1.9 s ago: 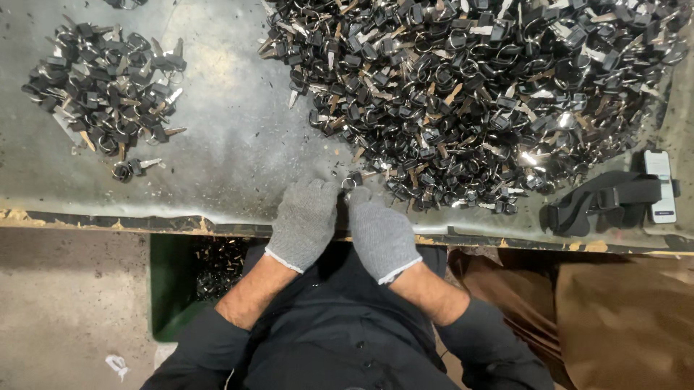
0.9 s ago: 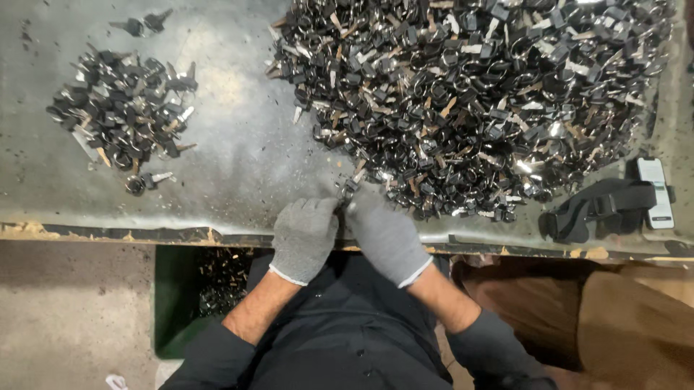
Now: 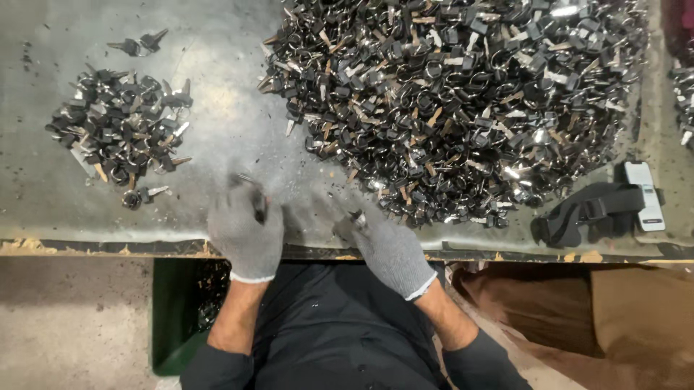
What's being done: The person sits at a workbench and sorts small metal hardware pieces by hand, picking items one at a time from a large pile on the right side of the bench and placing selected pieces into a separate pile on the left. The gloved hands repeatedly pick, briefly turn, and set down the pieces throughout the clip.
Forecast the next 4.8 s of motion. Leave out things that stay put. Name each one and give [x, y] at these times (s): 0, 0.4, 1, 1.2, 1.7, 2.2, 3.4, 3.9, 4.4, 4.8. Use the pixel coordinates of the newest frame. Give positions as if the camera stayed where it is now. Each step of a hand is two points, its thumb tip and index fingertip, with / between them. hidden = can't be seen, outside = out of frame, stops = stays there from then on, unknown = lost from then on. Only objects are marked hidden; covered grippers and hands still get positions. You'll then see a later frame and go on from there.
small metal trimming knife: [357, 220] [355, 224] [345, 237] [348, 232] [353, 219] [353, 223] [355, 222] [350, 248] [355, 229] [356, 224]
black-headed keys on a ring: [254, 197] [100, 186] stops
black-headed keys on a ring: hidden [326, 177] [339, 194] [357, 219] [345, 199] [348, 203] [352, 212] [350, 213] [349, 207] [352, 203]
left hand: [284, 196]/[275, 189] [312, 174]/[312, 158] [342, 203]/[346, 178] [352, 223]/[355, 209] [335, 221]/[336, 210] [337, 225]/[341, 217] [337, 231]/[328, 230] [337, 222]/[344, 204] [337, 215]/[334, 201] [332, 219]/[335, 208]
right hand: [350, 229]/[358, 195] [348, 233]/[365, 202] [353, 249]/[358, 234] [357, 255]/[362, 249] [351, 233]/[360, 189] [368, 227]/[371, 193] [355, 235]/[366, 223] [548, 313]/[548, 294] [373, 252]/[380, 240] [362, 230]/[365, 217]

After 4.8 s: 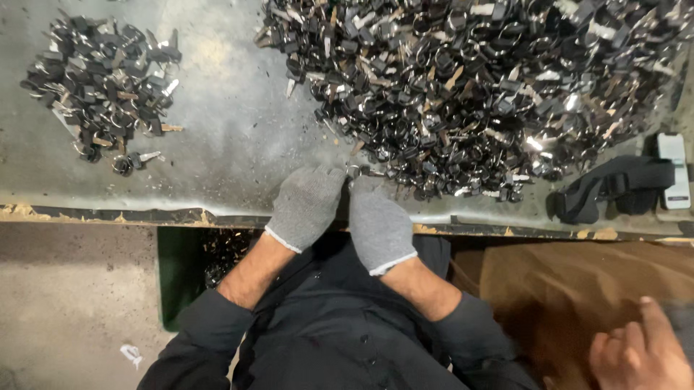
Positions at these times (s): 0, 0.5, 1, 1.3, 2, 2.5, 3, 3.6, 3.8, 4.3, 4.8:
small metal trimming knife: [359, 194] [361, 186] [352, 187] [352, 186] [352, 185] [352, 184] [351, 193] [352, 194] [347, 186] [356, 183] [354, 185]
black-headed keys on a ring: [356, 172] [352, 176] [347, 173] [343, 169] [349, 180] [344, 175] [271, 155] [162, 124] stops
black-headed keys on a ring: hidden hidden hidden hidden hidden hidden [317, 113] [344, 173] [344, 169] [345, 166] [351, 169]
left hand: [334, 188]/[338, 177] [335, 185]/[334, 177] [337, 191]/[338, 179] [334, 187]/[340, 172] [337, 194]/[332, 189] [336, 193]/[332, 193] [328, 118]/[322, 107] [330, 187]/[328, 173] [330, 190]/[329, 182] [335, 183]/[330, 165] [333, 188]/[333, 179]
right hand: [366, 200]/[369, 186] [360, 201]/[364, 192] [363, 189]/[372, 169] [364, 197]/[365, 187] [367, 203]/[369, 174] [352, 194]/[364, 159] [349, 205]/[359, 173] [351, 203]/[362, 172] [353, 199]/[361, 180] [358, 195]/[365, 161] [359, 193]/[369, 186]

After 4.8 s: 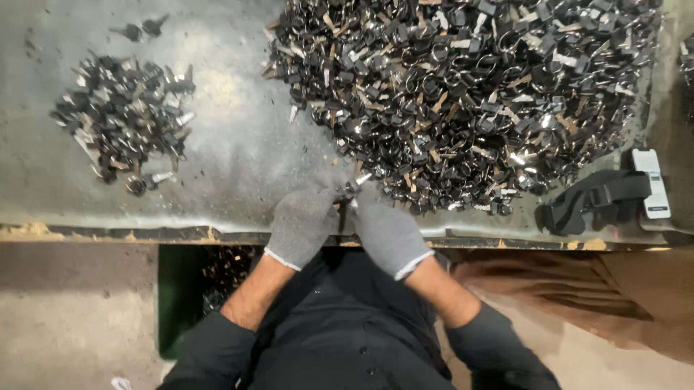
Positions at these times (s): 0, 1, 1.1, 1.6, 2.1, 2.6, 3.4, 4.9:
small metal trimming knife: [354, 204] [354, 213] [354, 213] [355, 204] [346, 209] [334, 240] [353, 205] hidden
black-headed keys on a ring: [350, 188] [344, 196] [344, 201] [341, 192] [343, 193] [347, 210] [345, 193] [346, 186]
left hand: [333, 207]/[333, 198] [331, 211]/[328, 205] [333, 211]/[328, 203] [329, 215]/[332, 190] [332, 216]/[333, 206] [345, 205]/[359, 188] [333, 207]/[333, 199] [330, 208]/[340, 189]
right hand: [359, 212]/[368, 205] [357, 223]/[364, 197] [362, 224]/[369, 202] [351, 221]/[355, 212] [359, 215]/[364, 207] [342, 249]/[352, 235] [359, 217]/[365, 207] [354, 216]/[358, 204]

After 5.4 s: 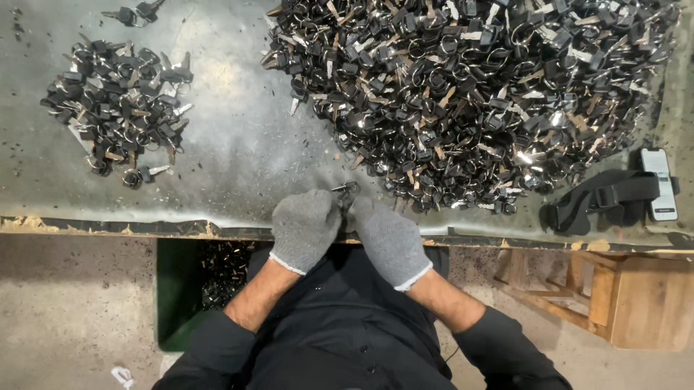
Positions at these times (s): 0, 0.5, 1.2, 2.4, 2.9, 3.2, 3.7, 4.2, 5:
small metal trimming knife: hidden [347, 205] [364, 211] [387, 227] [399, 244] [399, 249] [391, 240] [377, 195] hidden
black-headed keys on a ring: [345, 193] [188, 133] stops
black-headed keys on a ring: hidden hidden [352, 192] [353, 214] [360, 243] [356, 253] [355, 244] [349, 192] [349, 191]
left hand: [336, 205]/[330, 206] [336, 167]/[341, 146] [352, 167]/[352, 162] [348, 213]/[350, 200] [350, 228]/[359, 199] [359, 246]/[379, 238] [353, 248]/[368, 231] [341, 214]/[331, 191] [330, 203]/[332, 199]
right hand: [363, 214]/[366, 201] [347, 219]/[352, 172] [358, 224]/[371, 181] [364, 230]/[375, 213] [375, 247]/[377, 233] [372, 261]/[381, 253] [369, 258]/[380, 247] [369, 200]/[375, 189] [358, 216]/[362, 205]

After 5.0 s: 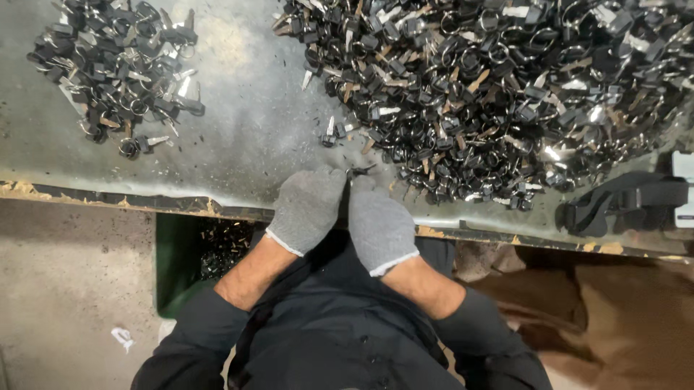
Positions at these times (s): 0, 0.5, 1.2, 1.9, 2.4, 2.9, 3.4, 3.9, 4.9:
small metal trimming knife: hidden hidden [357, 184] [360, 187] [362, 190] [360, 180] [371, 189] [371, 189] [359, 189]
left hand: [336, 185]/[337, 181] [342, 186]/[341, 170] [341, 187]/[337, 185] [331, 188]/[340, 164] [338, 190]/[330, 188] [339, 195]/[335, 191] [349, 203]/[338, 191] [346, 179]/[345, 162] [339, 188]/[338, 181]
right hand: [363, 200]/[369, 188] [362, 191]/[370, 186] [352, 199]/[366, 187] [360, 198]/[363, 168] [366, 203]/[371, 160] [360, 193]/[375, 155] [363, 205]/[371, 160] [368, 199]/[379, 191] [364, 202]/[373, 172]

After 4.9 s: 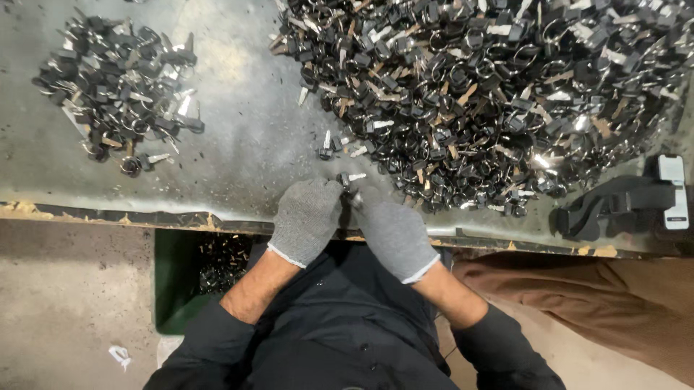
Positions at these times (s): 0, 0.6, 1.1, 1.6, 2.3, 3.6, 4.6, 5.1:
small metal trimming knife: [357, 199] [354, 199] [356, 191] [340, 193] hidden [378, 190] [352, 193] hidden
black-headed keys on a ring: [326, 149] [326, 149] [326, 149] [326, 149] [326, 149] [353, 195] [347, 179] [347, 180]
left hand: [337, 200]/[336, 193] [336, 205]/[338, 196] [335, 198]/[337, 187] [326, 199]/[329, 185] [336, 206]/[329, 207] [344, 207]/[342, 192] [336, 196]/[336, 189] [337, 194]/[336, 184]
right hand: [362, 213]/[370, 183] [362, 210]/[370, 202] [360, 205]/[367, 181] [351, 204]/[359, 181] [361, 210]/[371, 201] [357, 205]/[369, 179] [365, 207]/[369, 195] [356, 201]/[360, 181]

